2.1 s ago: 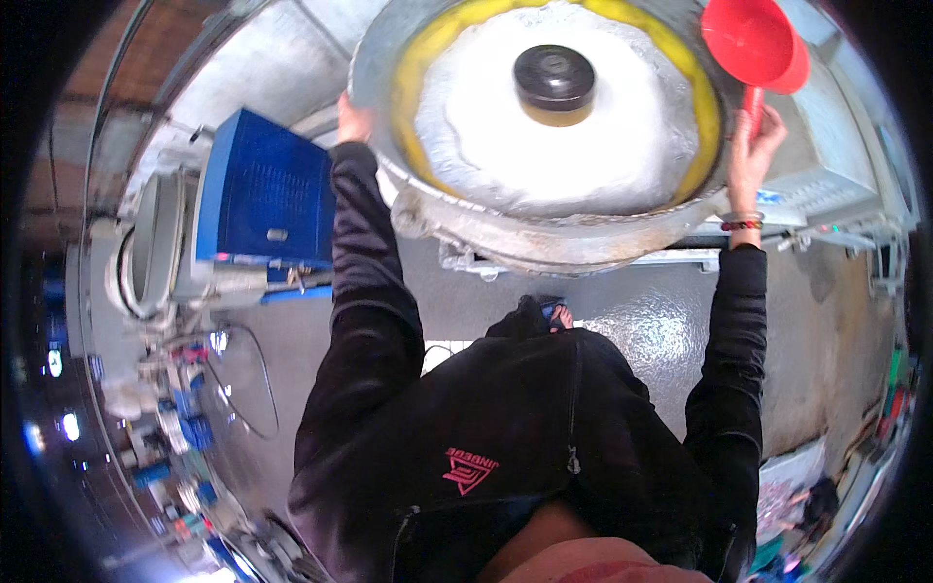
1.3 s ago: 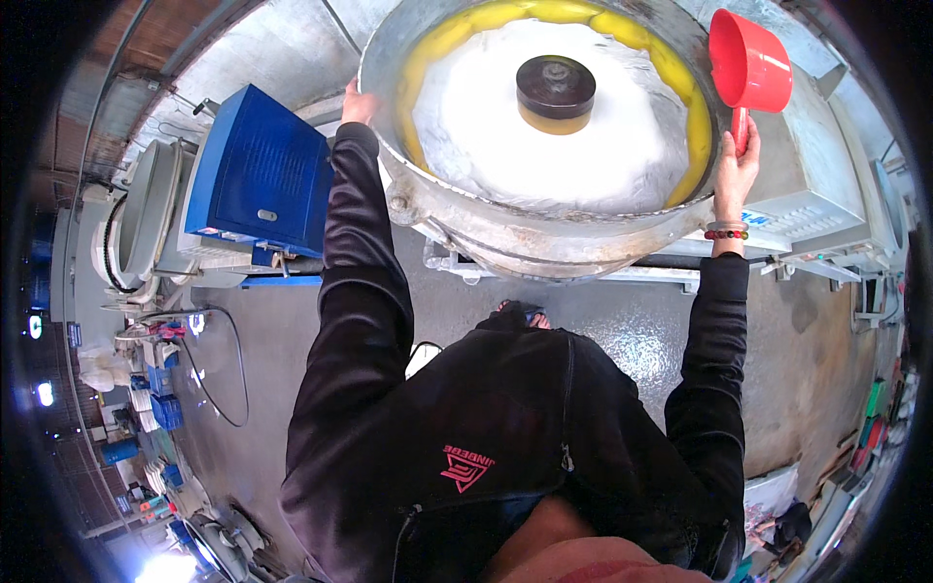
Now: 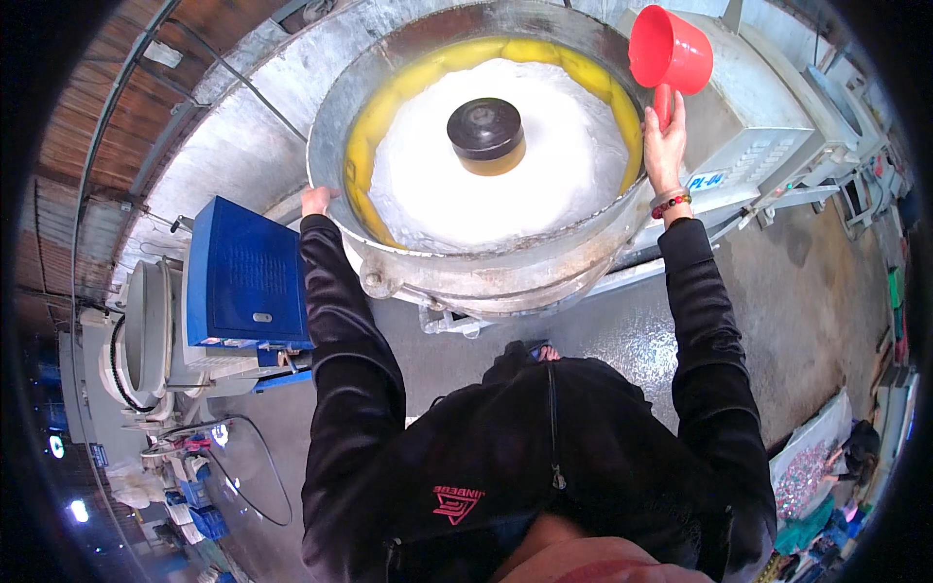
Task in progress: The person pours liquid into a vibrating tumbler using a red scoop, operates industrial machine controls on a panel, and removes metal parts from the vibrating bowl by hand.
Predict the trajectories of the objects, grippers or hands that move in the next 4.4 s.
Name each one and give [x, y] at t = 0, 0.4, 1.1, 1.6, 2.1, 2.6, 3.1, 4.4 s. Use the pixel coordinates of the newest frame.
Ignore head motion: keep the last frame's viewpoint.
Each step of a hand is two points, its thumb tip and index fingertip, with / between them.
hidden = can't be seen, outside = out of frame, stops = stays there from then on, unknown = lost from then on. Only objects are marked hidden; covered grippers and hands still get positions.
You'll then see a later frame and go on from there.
red plastic scoop: [671, 55] [641, 41] [637, 38] [626, 44] [631, 42] [635, 42] [637, 44] [619, 46]
right hand: [652, 109]/[673, 97] [647, 117]/[668, 88] [643, 114]/[654, 87] [641, 112]/[650, 90] [643, 112]/[655, 88] [646, 114]/[657, 89] [650, 114]/[661, 90] [634, 113]/[644, 89]

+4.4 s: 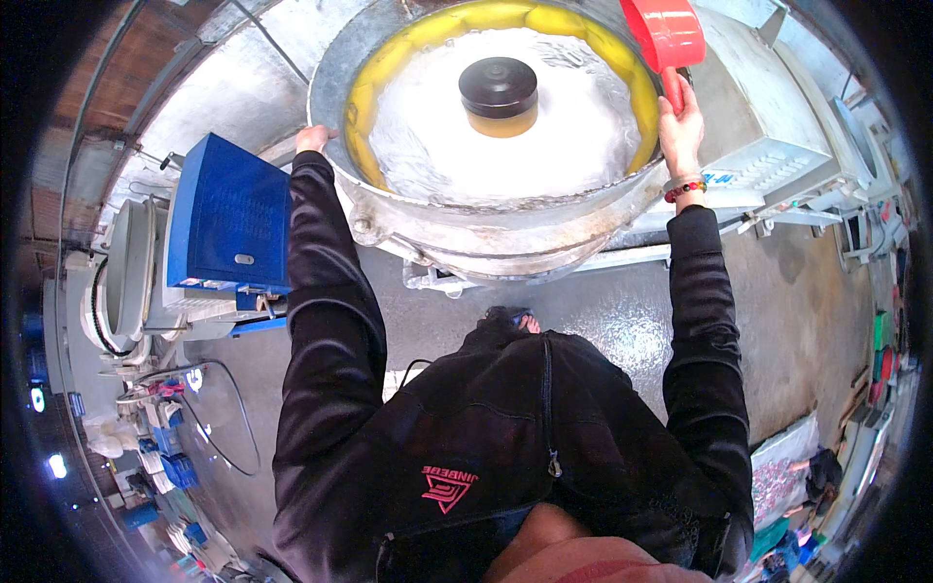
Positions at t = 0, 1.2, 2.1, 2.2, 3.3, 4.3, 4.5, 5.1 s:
left hand: [331, 130]/[328, 133] [351, 123]/[345, 126] [352, 124]/[344, 126] [345, 126]/[339, 128] stops

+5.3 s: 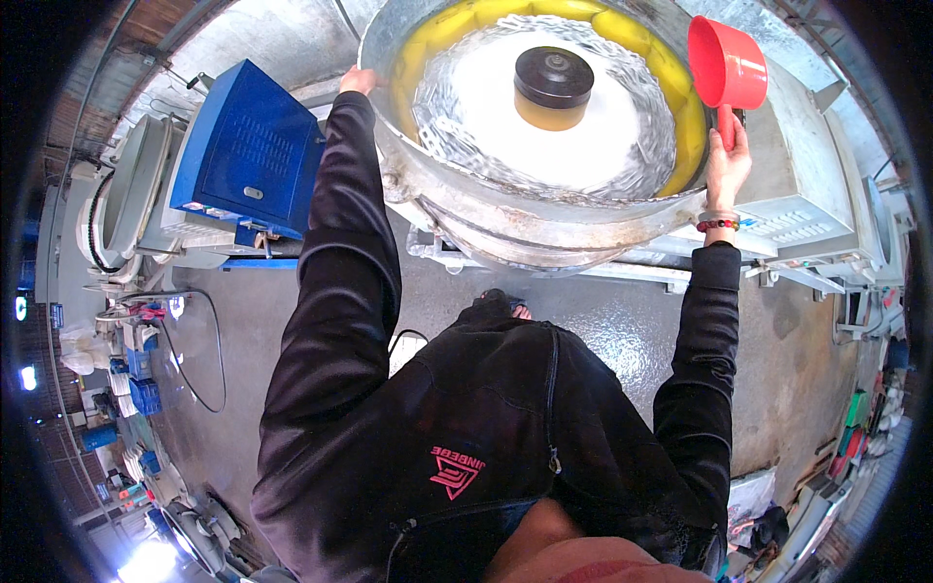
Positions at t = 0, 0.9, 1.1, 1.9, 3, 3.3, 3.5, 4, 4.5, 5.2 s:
metal tumbler bowl with yellow lining: [550, 108] [534, 113] [530, 109] [542, 103] [551, 108] [542, 103] [547, 105] [537, 105] [549, 105] [545, 107]
left hand: [378, 80]/[371, 73] [384, 51]/[374, 55] [394, 53]/[380, 54] [383, 77]/[368, 80] [375, 79]/[368, 83] [368, 82]/[357, 83] [372, 85]/[358, 80] [358, 88]/[348, 88] [374, 84]/[360, 85] [374, 74]/[365, 80]

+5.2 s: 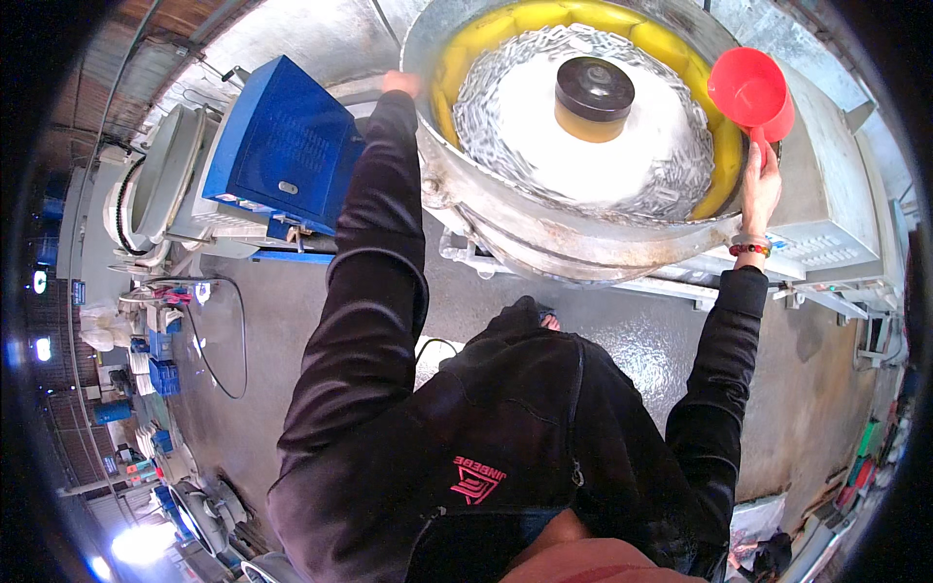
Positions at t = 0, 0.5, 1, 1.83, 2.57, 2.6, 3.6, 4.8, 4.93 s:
left hand: [415, 76]/[406, 82] [415, 81]/[406, 82] [422, 83]/[405, 81] [422, 77]/[406, 81] [412, 83]/[400, 87] [413, 83]/[401, 86] [413, 81]/[405, 80] [411, 24]/[398, 11] outside

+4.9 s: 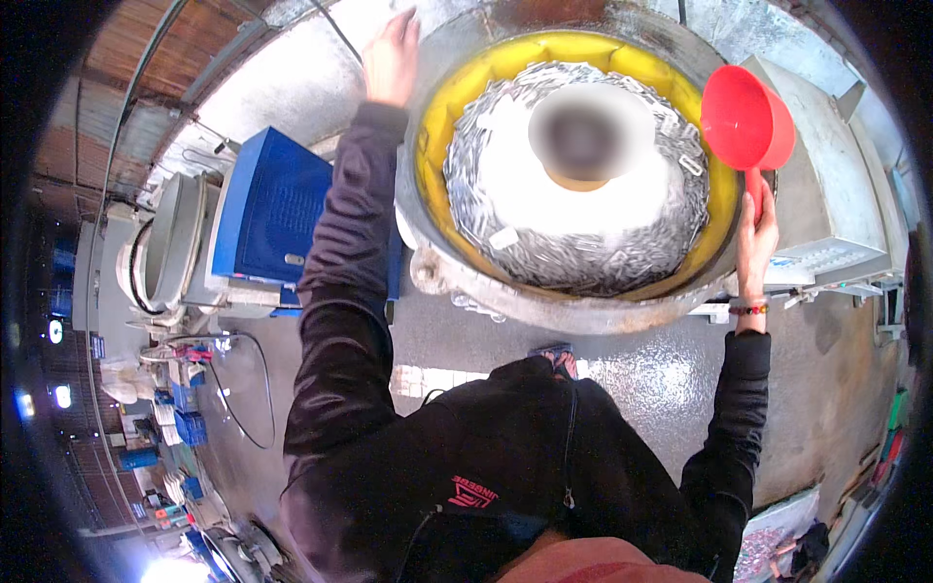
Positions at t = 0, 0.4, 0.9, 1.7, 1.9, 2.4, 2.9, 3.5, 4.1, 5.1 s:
red plastic scoop: [748, 124] [737, 123] [738, 124] [731, 133] [704, 137] [570, 38] [566, 38] [588, 39] [566, 41] [575, 37]
left hand: [410, 29]/[410, 14] outside unknown
right hand: [749, 194]/[758, 179] [748, 198]/[758, 183] [747, 198]/[757, 186] [733, 191]/[743, 178] [735, 180]/[736, 183] [597, 42]/[599, 47] [590, 39]/[592, 44] [616, 57]/[619, 43] [597, 34]/[601, 38] [601, 33]/[606, 40]

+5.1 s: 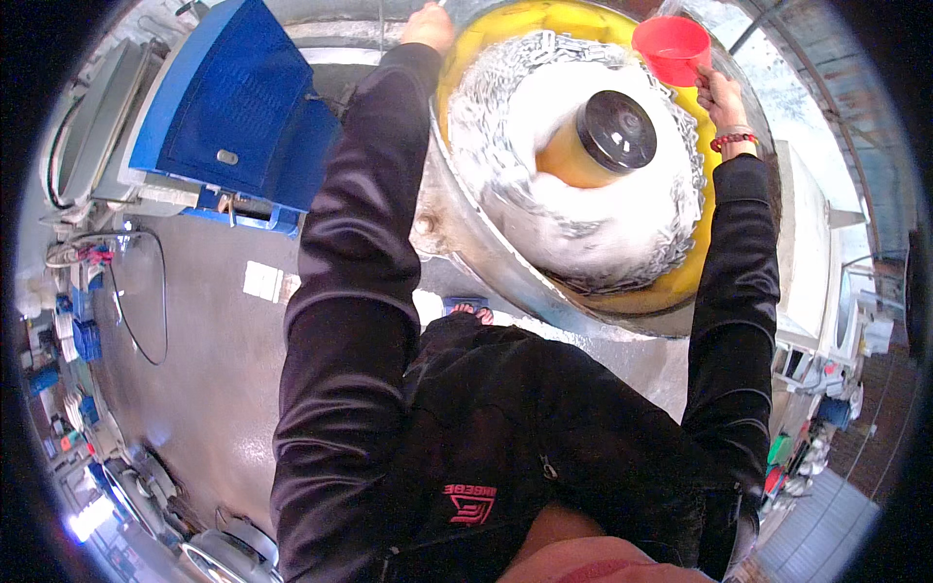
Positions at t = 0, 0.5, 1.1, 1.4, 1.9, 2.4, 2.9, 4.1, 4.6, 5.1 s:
red plastic scoop: [674, 51] [662, 43] [689, 45] [664, 46] [679, 47] [706, 53] [663, 49] [670, 47] [697, 96] [725, 167]
left hand: [438, 21]/[433, 17] [440, 22]/[434, 18] [436, 20]/[431, 17] [440, 21]/[434, 18] [440, 23]/[431, 19] [438, 20]/[432, 17] [439, 22]/[430, 18] [444, 26]/[437, 18] [433, 24]/[414, 15] [433, 20]/[414, 12]
right hand: [701, 65]/[699, 72] [694, 63]/[691, 66] [692, 70]/[700, 66] [696, 61]/[698, 66] [711, 70]/[704, 73] [707, 77]/[715, 74] [693, 67]/[692, 73] [698, 62]/[699, 70] [762, 102]/[754, 98] [748, 207]/[748, 190]

